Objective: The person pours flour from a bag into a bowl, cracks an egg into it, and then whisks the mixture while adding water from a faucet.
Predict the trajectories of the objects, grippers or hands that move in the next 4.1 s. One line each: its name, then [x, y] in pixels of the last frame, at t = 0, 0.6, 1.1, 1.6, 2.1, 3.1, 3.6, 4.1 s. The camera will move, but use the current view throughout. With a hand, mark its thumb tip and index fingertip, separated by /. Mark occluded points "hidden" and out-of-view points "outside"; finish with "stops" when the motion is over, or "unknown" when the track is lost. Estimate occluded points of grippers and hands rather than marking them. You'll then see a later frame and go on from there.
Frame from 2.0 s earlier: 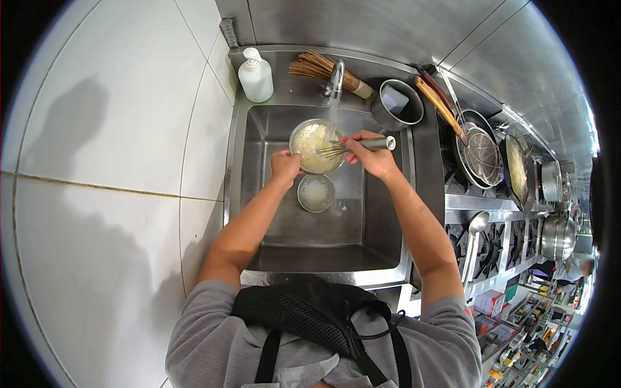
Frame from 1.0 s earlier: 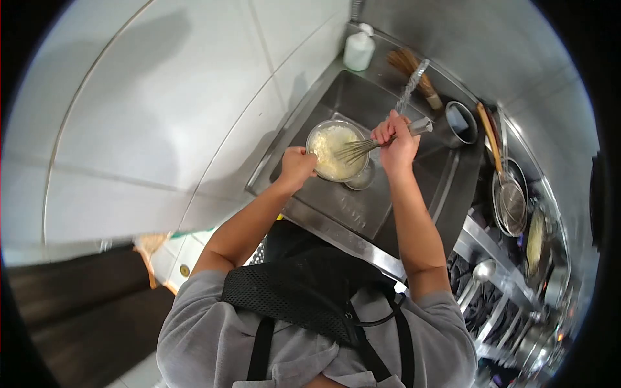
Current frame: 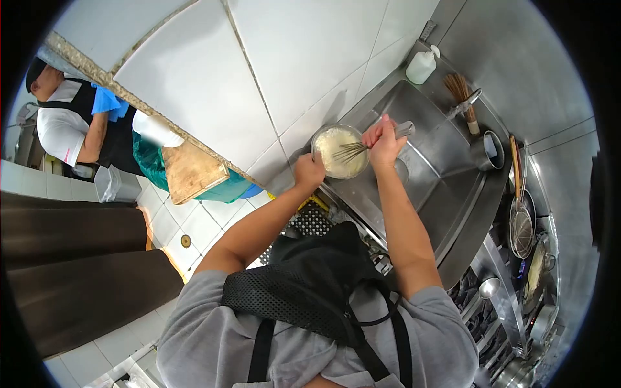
metal whisk: [373, 143] [375, 122] [377, 136] [371, 119] [377, 134] [381, 131] [372, 128] [373, 124]
right hand: [386, 111]/[383, 129] [377, 93]/[376, 112] [372, 108]/[377, 127] [361, 95]/[366, 111] [374, 107]/[379, 125] [373, 102]/[380, 120] [374, 100]/[375, 117] [362, 102]/[370, 116]

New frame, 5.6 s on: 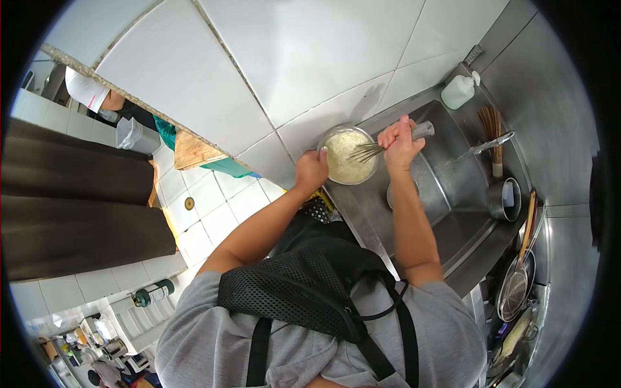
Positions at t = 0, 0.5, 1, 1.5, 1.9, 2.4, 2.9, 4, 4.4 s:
steel mixing bowl: [347, 154] [349, 155] [361, 159] [440, 165] [450, 163] [447, 163] [441, 160] [345, 156] [345, 156]
metal whisk: [390, 144] [393, 138] [407, 149] [489, 171] [495, 171] [494, 171] [491, 169] [388, 141] [380, 143]
left hand: [325, 146]/[319, 159] [324, 146]/[320, 158] [340, 146]/[331, 156] [428, 150]/[422, 157] [441, 148]/[435, 156] [439, 148]/[432, 156] [431, 143]/[423, 152] [322, 150]/[319, 162] [321, 149]/[318, 161]
right hand: [407, 113]/[398, 132] [408, 107]/[404, 125] [420, 123]/[418, 140] [506, 153]/[501, 166] [509, 156]/[504, 168] [508, 156]/[503, 167] [505, 154]/[499, 165] [396, 105]/[394, 126] [396, 107]/[393, 129]

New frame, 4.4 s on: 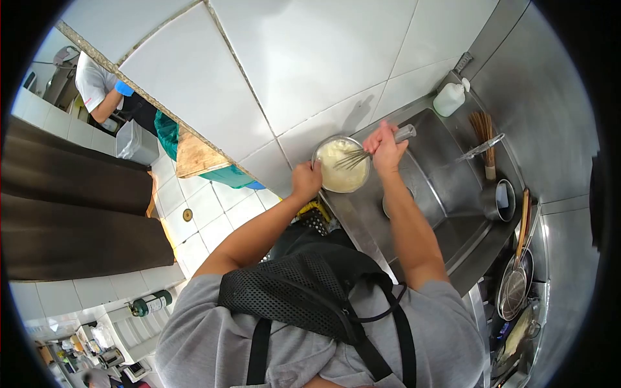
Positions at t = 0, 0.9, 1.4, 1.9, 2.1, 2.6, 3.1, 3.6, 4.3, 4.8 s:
metal whisk: [375, 148] [381, 142] [373, 142] [368, 149] [367, 148] [372, 145] [379, 134] [363, 143] [359, 163] [367, 144]
right hand: [388, 114]/[386, 135] [388, 110]/[388, 127] [377, 111]/[379, 128] [378, 120]/[374, 135] [369, 113]/[371, 136] [382, 112]/[382, 132] [377, 115]/[376, 116] [368, 112]/[371, 129] [362, 134]/[366, 151] [358, 118]/[364, 134]

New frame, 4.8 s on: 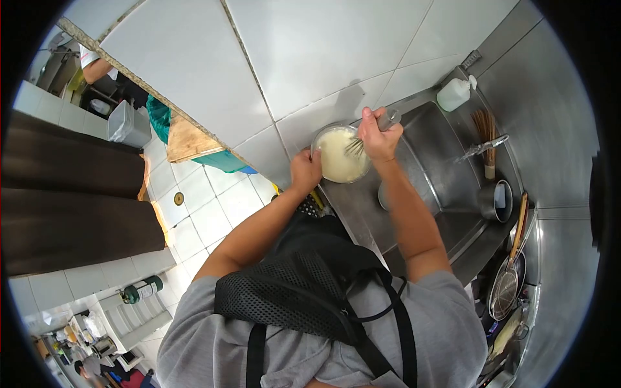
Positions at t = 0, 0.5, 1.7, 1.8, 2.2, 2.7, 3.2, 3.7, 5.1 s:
metal whisk: [372, 135] [376, 149] [369, 143] [371, 147] [372, 138] [377, 139] [375, 146] [368, 149] [362, 168]
right hand: [363, 107]/[369, 124] [384, 117]/[385, 136] [387, 117]/[383, 133] [385, 119]/[384, 136] [376, 112]/[377, 129] [377, 109]/[383, 127] [387, 115]/[388, 133] [395, 139]/[392, 138] [470, 152]/[477, 148]

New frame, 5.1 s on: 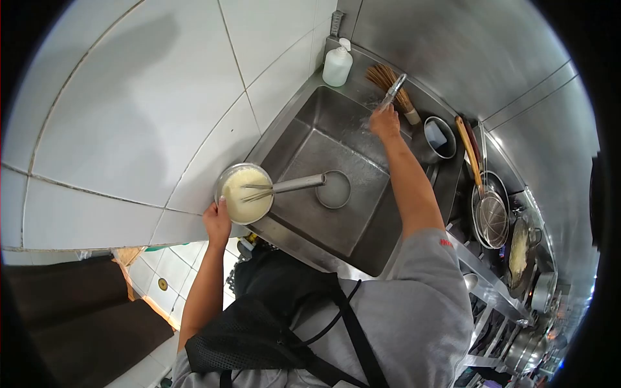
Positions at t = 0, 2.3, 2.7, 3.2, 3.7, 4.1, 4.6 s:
metal whisk: [281, 187] [260, 159] [254, 173] [254, 167] [259, 159] [256, 168] [260, 159]
right hand: [377, 112]/[383, 103] [237, 136]/[251, 150] [231, 147]/[246, 160] [232, 145]/[246, 157] [239, 131]/[251, 147] [242, 136]/[252, 150] [245, 128]/[254, 144]

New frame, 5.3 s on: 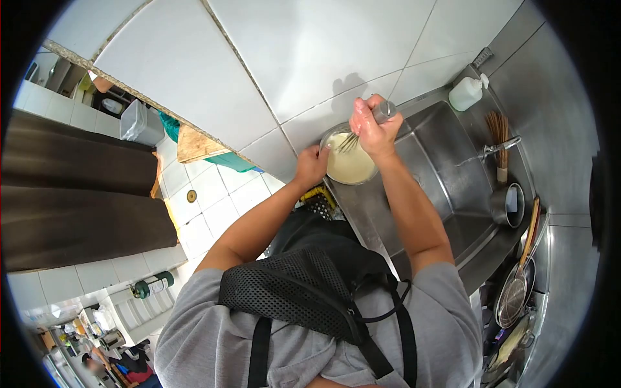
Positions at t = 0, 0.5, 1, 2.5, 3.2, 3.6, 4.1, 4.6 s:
metal whisk: [365, 129] [380, 125] [379, 142] [391, 130] [371, 140] [393, 146] [384, 144] [374, 144]
right hand: [356, 97]/[367, 116] [382, 90]/[385, 109] [382, 105]/[383, 122] [399, 98]/[401, 117] [362, 116]/[371, 133] [396, 109]/[402, 127] [394, 105]/[398, 122] [383, 113]/[387, 129]

